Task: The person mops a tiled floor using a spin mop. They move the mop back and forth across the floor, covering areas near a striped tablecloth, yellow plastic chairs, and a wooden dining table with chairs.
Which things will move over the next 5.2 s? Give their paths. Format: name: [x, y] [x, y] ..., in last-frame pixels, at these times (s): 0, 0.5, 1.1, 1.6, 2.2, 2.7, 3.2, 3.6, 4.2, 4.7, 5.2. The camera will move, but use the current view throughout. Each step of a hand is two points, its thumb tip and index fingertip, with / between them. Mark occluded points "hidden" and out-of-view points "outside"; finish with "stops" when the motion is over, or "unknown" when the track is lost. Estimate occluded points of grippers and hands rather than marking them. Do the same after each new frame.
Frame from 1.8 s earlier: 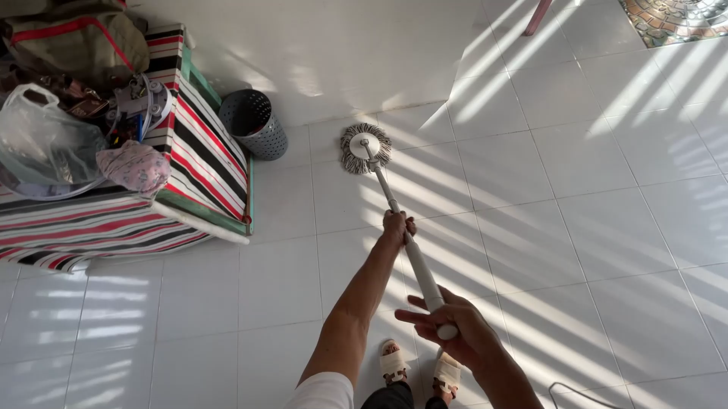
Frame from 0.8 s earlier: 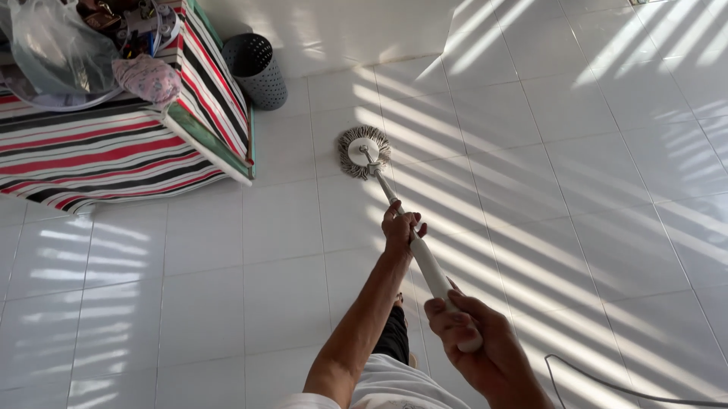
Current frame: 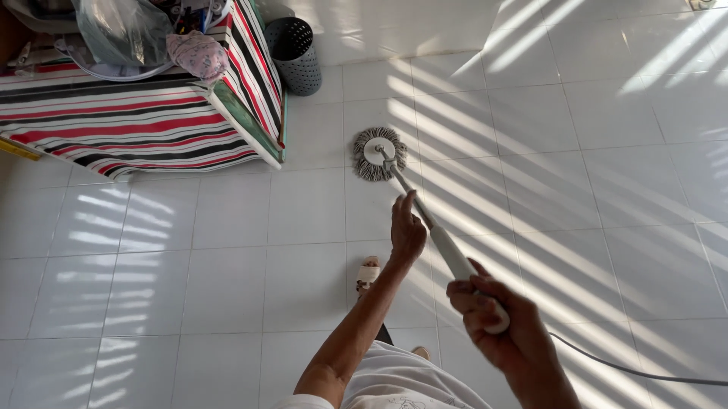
spin mop with white handle: [414, 199] [370, 77] [366, 96] [358, 90] [373, 98] [372, 106] [375, 86] [368, 102] [363, 100] [373, 85] [373, 122]
left hand: [407, 221]/[414, 191] [403, 116]/[393, 117] [395, 135]/[381, 142] [381, 128]/[369, 134] [401, 134]/[391, 136] [411, 145]/[402, 152] [395, 127]/[395, 111] [396, 138]/[389, 140] [387, 139]/[378, 144] [389, 122]/[387, 122] [408, 159]/[394, 172]
right hand: [478, 284]/[481, 274] [382, 119]/[386, 117] [368, 149]/[367, 145] [344, 136]/[344, 135] [383, 145]/[387, 148] [407, 147]/[393, 144] [381, 131]/[380, 133] [368, 153]/[367, 156] [359, 142]/[350, 146] [368, 125]/[373, 130] [398, 168]/[389, 171]

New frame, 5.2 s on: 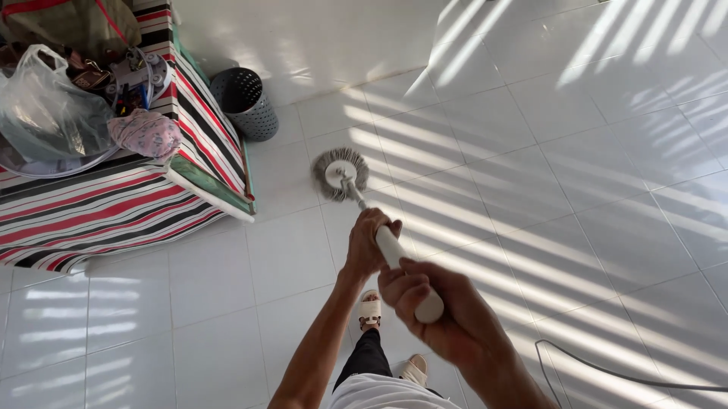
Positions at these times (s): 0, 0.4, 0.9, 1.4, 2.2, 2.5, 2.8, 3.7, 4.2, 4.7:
spin mop with white handle: [361, 202] [360, 206] [306, 121] [297, 138] [270, 178] [257, 148] [249, 163] [227, 302] [240, 231] [196, 301]
left hand: [399, 223]/[388, 238] [396, 221]/[386, 237] [345, 142]/[340, 153] [345, 158]/[340, 166] [322, 196]/[321, 200] [308, 176]/[305, 177] [300, 183]/[295, 190] [292, 308]/[286, 314] [293, 247]/[288, 247] [271, 306]/[269, 308]
right hand: [408, 264]/[397, 267] [417, 262]/[401, 262] [337, 154]/[336, 158] [332, 173]/[331, 175] [298, 223]/[300, 224] [275, 194]/[272, 195] [266, 209]/[265, 211] [261, 400]/[263, 399] [261, 299]/[258, 300] [216, 400]/[215, 396]

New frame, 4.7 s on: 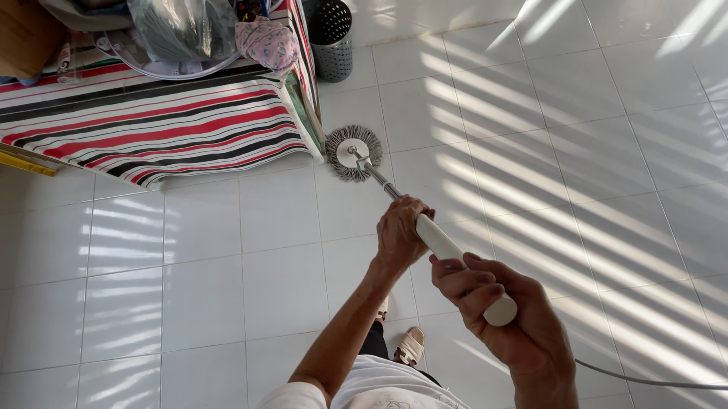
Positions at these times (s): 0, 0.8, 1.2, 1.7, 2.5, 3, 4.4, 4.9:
spin mop with white handle: [390, 190] [368, 139] [373, 199] [367, 160] [367, 197] [366, 176] [411, 321] [409, 321]
left hand: [432, 214]/[427, 216] [404, 164]/[398, 164] [404, 225]/[401, 230] [389, 186]/[394, 190] [395, 225]/[391, 227] [391, 203]/[390, 208] [456, 327]/[448, 333] [447, 328]/[440, 338]
right hand: [474, 262]/[464, 261] [406, 193]/[403, 196] [406, 281]/[395, 285] [397, 226]/[387, 226] [376, 282]/[372, 280] [385, 248]/[369, 244] outside outside

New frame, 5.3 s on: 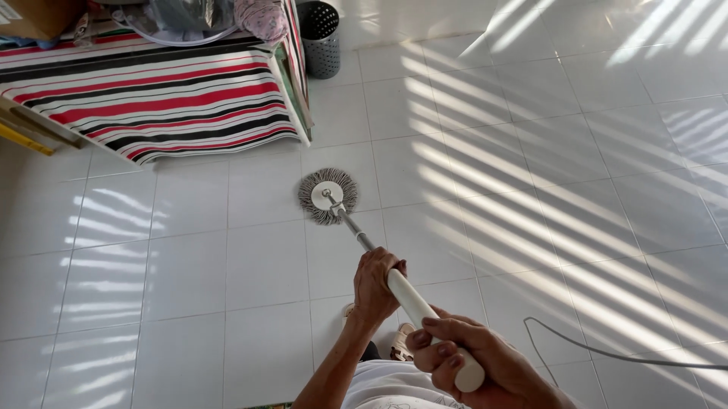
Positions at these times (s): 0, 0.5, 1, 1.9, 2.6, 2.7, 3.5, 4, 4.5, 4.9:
spin mop with white handle: [363, 240] [358, 193] [398, 216] [406, 216] [331, 177] [341, 183] [365, 167] [263, 127] [270, 151] [366, 159]
left hand: [402, 265]/[395, 275] [394, 208]/[387, 219] [421, 224]/[414, 237] [426, 219]/[406, 219] [352, 184]/[331, 197] [365, 193]/[362, 192] [394, 168]/[389, 167] [294, 141]/[296, 158] [327, 170]/[307, 148] [435, 146]/[430, 153]
right hand: [428, 322]/[420, 317] [418, 239]/[416, 250] [476, 281]/[460, 265] [507, 246]/[490, 237] [387, 201]/[376, 202] [404, 209]/[392, 207] [449, 168]/[428, 166] [309, 121]/[306, 124] [330, 167]/[320, 154] [482, 131]/[439, 135]

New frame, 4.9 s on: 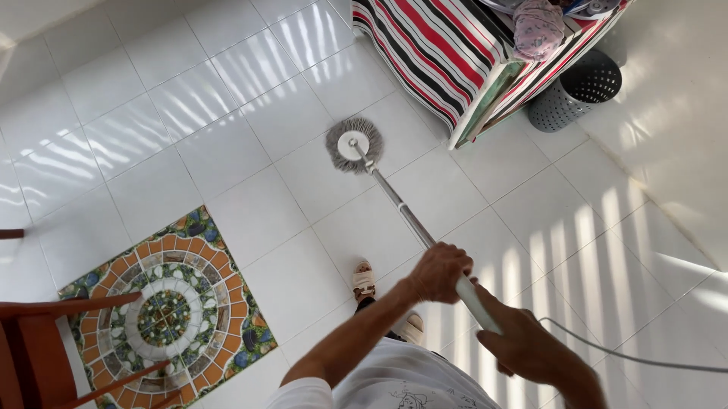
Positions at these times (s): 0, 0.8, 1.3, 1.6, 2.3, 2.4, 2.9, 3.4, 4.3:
spin mop with white handle: [409, 217] [339, 126] [305, 104] [312, 171] [267, 220] [238, 200] [141, 123] [136, 73] outside
left hand: [472, 280]/[460, 279] [385, 168]/[372, 161] [355, 145]/[342, 145] [376, 207]/[359, 206] [329, 250]/[320, 244] [293, 242]/[286, 217] [169, 168]/[153, 154] [93, 104]/[90, 98] [12, 18]/[21, 6]
right hand: [485, 333]/[465, 283] [369, 191]/[376, 172] [324, 166]/[335, 144] [357, 255]/[359, 223] [296, 306]/[287, 268] [250, 270]/[254, 240] [122, 156]/[144, 138] [155, 107]/[148, 111] [83, 23]/[79, 21]

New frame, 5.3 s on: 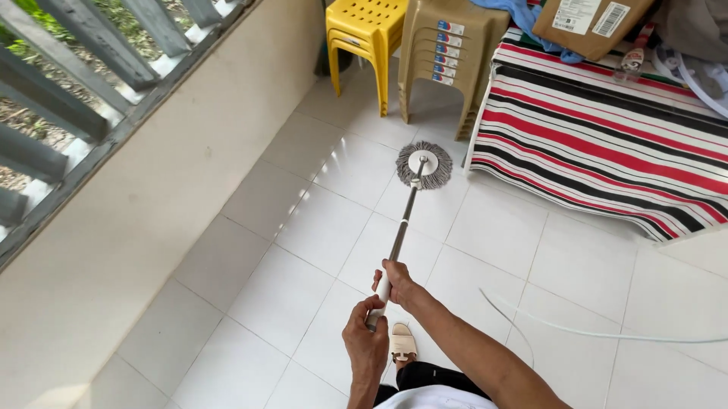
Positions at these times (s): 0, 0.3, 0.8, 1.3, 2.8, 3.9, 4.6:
spin mop with white handle: [399, 239] [395, 197] [373, 146] [349, 179] [411, 74] [327, 149] [373, 142]
left hand: [379, 322]/[381, 306] [380, 262]/[387, 254] [343, 151]/[360, 161] [348, 208]/[353, 216] [362, 133]/[371, 130] [345, 192]/[332, 197] [388, 196]/[379, 191]
right hand: [383, 268]/[382, 268] [380, 229]/[369, 247] [359, 189]/[353, 192] [316, 227]/[321, 228] [399, 104]/[410, 112] [280, 184]/[300, 171] [343, 182]/[365, 184]

